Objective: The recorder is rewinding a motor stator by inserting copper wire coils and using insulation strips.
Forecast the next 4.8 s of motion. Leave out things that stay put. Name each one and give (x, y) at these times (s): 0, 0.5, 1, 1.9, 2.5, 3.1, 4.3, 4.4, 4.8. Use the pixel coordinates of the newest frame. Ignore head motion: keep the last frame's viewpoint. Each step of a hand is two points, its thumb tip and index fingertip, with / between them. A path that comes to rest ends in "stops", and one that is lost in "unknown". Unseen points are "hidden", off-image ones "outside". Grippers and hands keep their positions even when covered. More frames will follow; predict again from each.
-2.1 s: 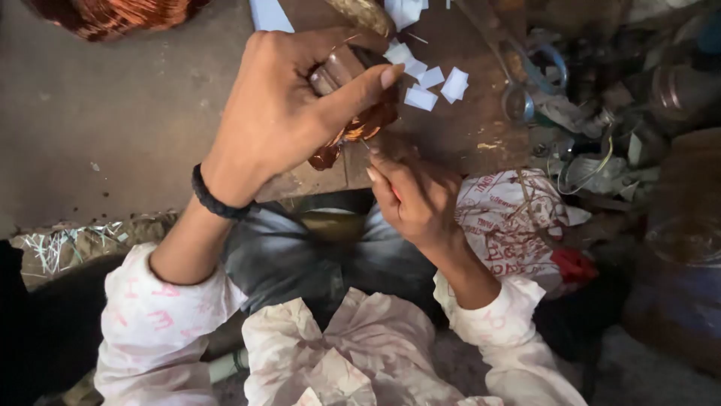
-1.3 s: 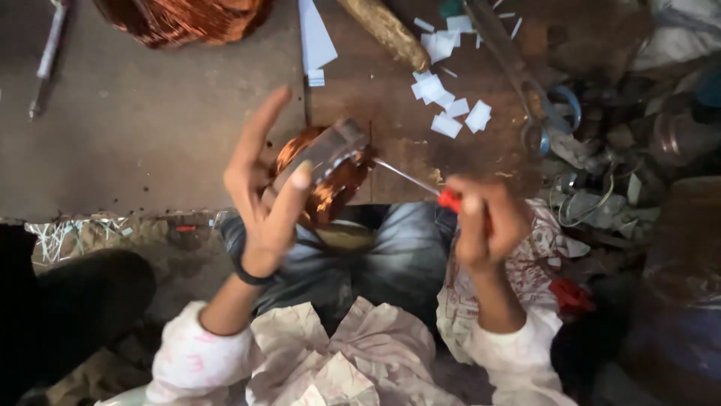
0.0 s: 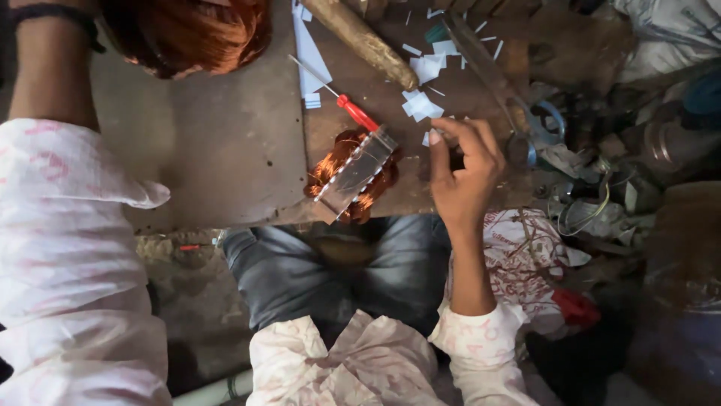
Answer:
motor stator with copper windings: (354, 174) (354, 174) (354, 174) (354, 174) (354, 174) (358, 171) (346, 184) (344, 186) (342, 192)
copper wire coil loop: hidden hidden hidden (360, 287) (455, 284) (470, 244) (416, 195) (418, 199) (411, 218)
right hand: (435, 133)/(439, 120) (440, 132)/(441, 124) (372, 369)/(360, 267) (459, 307)/(432, 287) (437, 276)/(471, 243) (456, 250)/(489, 209) (408, 199)/(403, 188) (403, 202)/(401, 189) (391, 205)/(396, 184)

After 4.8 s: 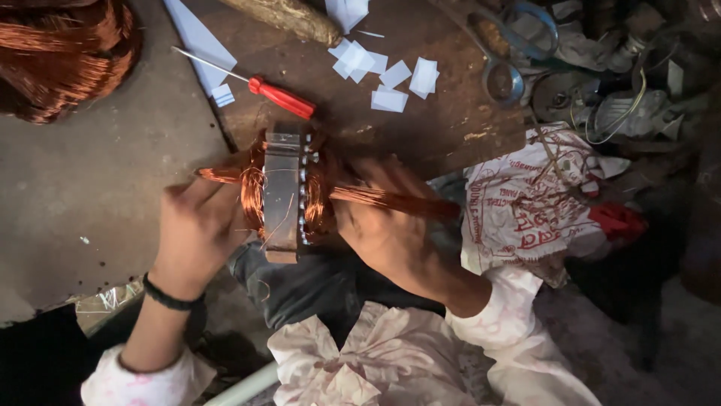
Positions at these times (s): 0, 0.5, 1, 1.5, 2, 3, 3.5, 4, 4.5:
motor stator with copper windings: (283, 194) (294, 196) (290, 191) (274, 184) (270, 184) (271, 184) (275, 184) (261, 188) (269, 185)
copper wire coil loop: (372, 197) (382, 195) (386, 168) (378, 197) (375, 201) (366, 198) (369, 187) (372, 173) (379, 176)
small white insulation paper piece: (424, 78) (424, 78) (424, 78) (424, 78) (414, 78) (454, 178) hidden hidden hidden
left hand: (239, 213)/(244, 186) (256, 203)/(248, 198) (246, 198)/(245, 191) (238, 226)/(226, 221) (275, 246)/(249, 196) (285, 237)/(248, 194) (287, 244)/(243, 191) (280, 250)/(247, 184) (283, 245)/(253, 199)
right hand: (339, 194)/(333, 171) (355, 192)/(353, 180) (344, 184)/(343, 172) (383, 246)/(364, 244) (435, 121)/(416, 97) (467, 182)/(453, 172) (350, 192)/(335, 185) (333, 194)/(327, 180) (330, 195)/(327, 179)

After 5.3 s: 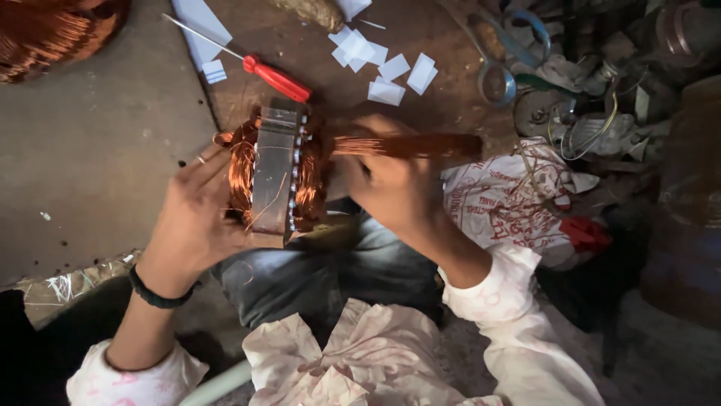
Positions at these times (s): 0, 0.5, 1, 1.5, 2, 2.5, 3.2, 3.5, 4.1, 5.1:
motor stator with copper windings: (276, 171) (278, 165) (275, 165) (255, 144) (254, 151) (255, 156) (263, 163) (261, 165) (273, 154) (259, 179)
copper wire coil loop: (389, 147) (384, 161) (334, 175) (332, 190) (329, 195) (327, 196) (328, 195) (325, 199) hidden (369, 220)
small white insulation paper piece: (422, 73) (422, 73) (422, 73) (422, 73) (422, 73) (422, 73) (422, 73) (422, 73) (422, 73) (424, 101)
left hand: (288, 241)/(262, 159) (290, 234)/(263, 150) (288, 232)/(198, 176) (240, 151)/(183, 81) (202, 179)/(203, 167) (215, 194)/(218, 174) (223, 187)/(254, 153) (226, 196)/(245, 163) (216, 209)/(229, 205) (272, 237)/(270, 192)
right hand: (345, 148)/(336, 136) (353, 171)/(325, 159) (346, 189)/(340, 181) (349, 158)/(340, 139) (340, 168)/(328, 157) (326, 174)/(317, 159) (331, 170)/(318, 162) (325, 172)/(315, 154) (328, 167)/(334, 154) (429, 146)/(420, 114)

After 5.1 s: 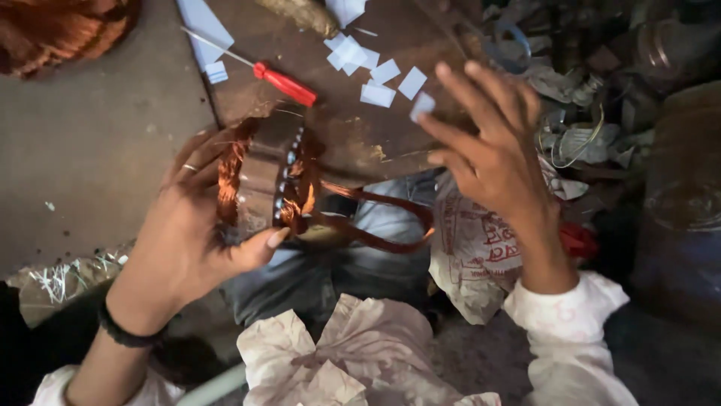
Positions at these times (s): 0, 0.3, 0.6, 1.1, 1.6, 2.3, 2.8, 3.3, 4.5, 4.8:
motor stator with copper windings: (268, 175) (267, 176) (279, 179) (274, 176) (280, 175) (278, 175) (280, 165) (308, 142) (249, 180) (249, 180)
copper wire coil loop: (372, 217) (363, 225) (364, 235) (330, 224) (337, 226) (346, 229) (337, 218) (327, 207) (369, 190) (370, 203)
small white insulation paper piece: (422, 107) (427, 163) (425, 172) hidden hidden hidden hidden hidden hidden hidden
left hand: (280, 231)/(278, 188) (275, 232)/(275, 180) (282, 232)/(273, 164) (290, 233)/(276, 166) (296, 236)/(275, 165) (293, 230)/(274, 159) (290, 209)/(244, 134) (319, 147)/(278, 55) (293, 299)/(225, 270) (386, 268)/(385, 245)
right hand: (426, 150)/(418, 120) (437, 168)/(427, 163) (450, 169)/(429, 155) (338, 190)/(327, 175) (326, 188)/(324, 176) (325, 163)/(342, 143) (337, 199)/(318, 184) (343, 192)/(329, 173) (464, 225)/(455, 239) (416, 281)/(427, 271)

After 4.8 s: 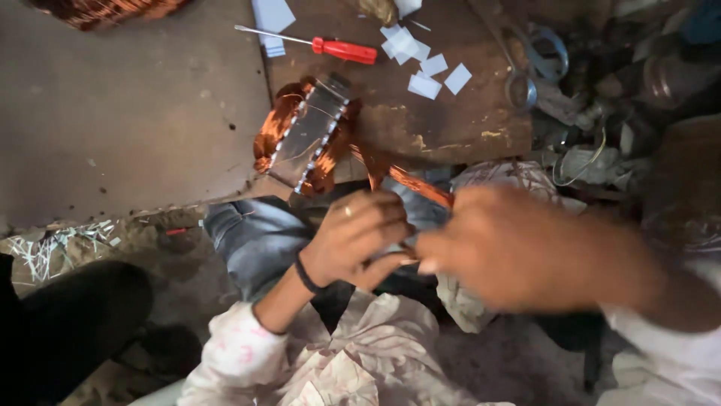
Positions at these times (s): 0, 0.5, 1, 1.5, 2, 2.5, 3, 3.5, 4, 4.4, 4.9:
motor stator with copper windings: (306, 135) (306, 135) (306, 135) (325, 145) (327, 146) (319, 149) (324, 139) (324, 138) (322, 136) (322, 135) (311, 147)
copper wire coil loop: (400, 183) (372, 172) (377, 155) (379, 142) (368, 157) (387, 161) (380, 127) (386, 147) (384, 145) (384, 142) (379, 145)
left hand: (409, 248)/(410, 225) (362, 184)/(382, 182) (376, 235)/(362, 187) (327, 214)/(241, 147) (294, 164)/(312, 170) (283, 178)/(302, 178) (267, 170)/(279, 162) (279, 157)/(279, 136) (278, 159)/(282, 134) (282, 166)/(286, 137) (251, 173)/(263, 159)
right hand: (440, 260)/(451, 253) (372, 162)/(365, 105) (366, 161)/(372, 84) (370, 154)/(376, 73) (378, 126)/(359, 82) (414, 207)/(410, 207) (381, 153)/(369, 146) (383, 153)/(381, 146) (372, 157)/(366, 144) (365, 160)/(356, 139) (361, 167)/(358, 152)

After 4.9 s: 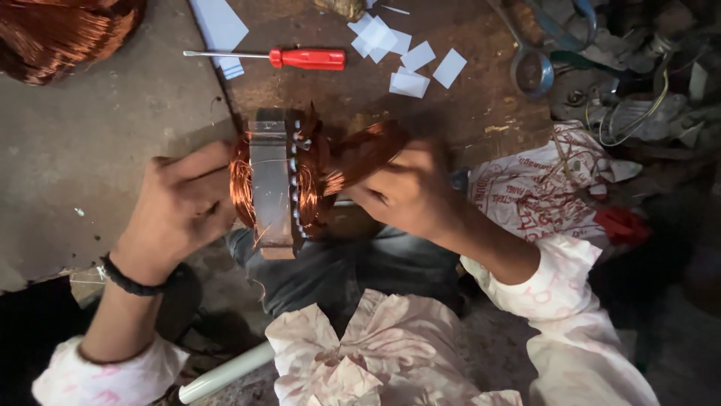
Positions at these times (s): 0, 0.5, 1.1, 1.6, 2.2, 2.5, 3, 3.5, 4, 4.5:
motor stator with copper windings: (274, 183) (273, 181) (279, 179) (282, 154) (276, 159) (274, 154) (278, 158) (281, 159) (284, 160) (305, 157)
copper wire coil loop: (365, 155) (363, 156) (368, 154) (376, 133) (370, 147) (366, 142) (364, 148) (369, 145) (374, 144) (387, 148)
small white insulation paper piece: (449, 68) (449, 68) (449, 68) (460, 57) (462, 146) (456, 158) hidden hidden hidden hidden
left hand: (235, 200)/(242, 185) (241, 200)/(252, 172) (243, 188)/(258, 166) (285, 237)/(249, 184) (289, 219)/(265, 142) (286, 215)/(264, 154) (291, 219)/(263, 153) (294, 222)/(264, 154) (297, 222)/(268, 156) (240, 190)/(273, 149)
right hand: (345, 183)/(338, 170) (345, 184)/(341, 174) (348, 182)/(347, 171) (462, 129)/(459, 81) (477, 151)/(460, 142) (475, 157)/(456, 144) (339, 169)/(337, 164) (348, 171)/(341, 161) (348, 173)/(345, 167) (321, 221)/(352, 208)

